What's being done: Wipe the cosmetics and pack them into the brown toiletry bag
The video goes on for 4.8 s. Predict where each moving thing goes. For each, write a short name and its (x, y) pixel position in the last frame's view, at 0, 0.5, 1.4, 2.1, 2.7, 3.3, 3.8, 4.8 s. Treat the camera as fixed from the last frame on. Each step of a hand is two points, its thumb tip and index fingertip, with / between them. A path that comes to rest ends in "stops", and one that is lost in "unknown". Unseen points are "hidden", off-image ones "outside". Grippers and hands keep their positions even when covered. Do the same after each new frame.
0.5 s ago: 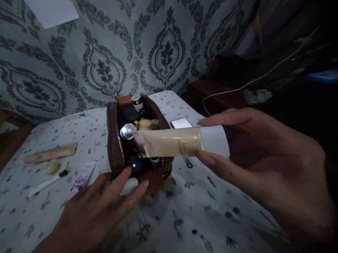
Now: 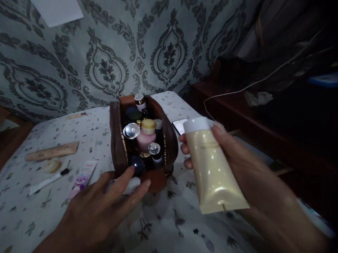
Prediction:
pale yellow tube with white cap: (196, 140) (206, 138) (138, 146) stops
white wipe: (129, 186) (128, 188) (127, 186) (129, 190) (120, 159) (124, 154) (114, 160) (120, 195)
left hand: (111, 196)/(146, 184) (115, 199)/(146, 187) (118, 196)/(145, 184) (109, 197)/(142, 181) (100, 156)/(126, 140) (106, 154)/(129, 131) (97, 165)/(120, 140) (103, 200)/(125, 176)

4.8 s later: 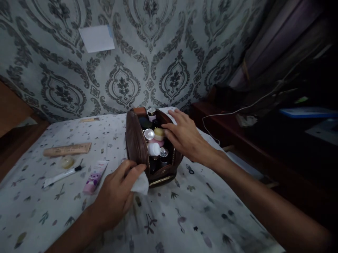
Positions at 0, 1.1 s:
white wipe: (140, 183) (65, 156)
brown toiletry bag: (154, 146) (139, 151)
left hand: (125, 188)/(146, 168) (61, 160)/(69, 150)
right hand: (166, 132)/(161, 129) (160, 142)/(149, 136)

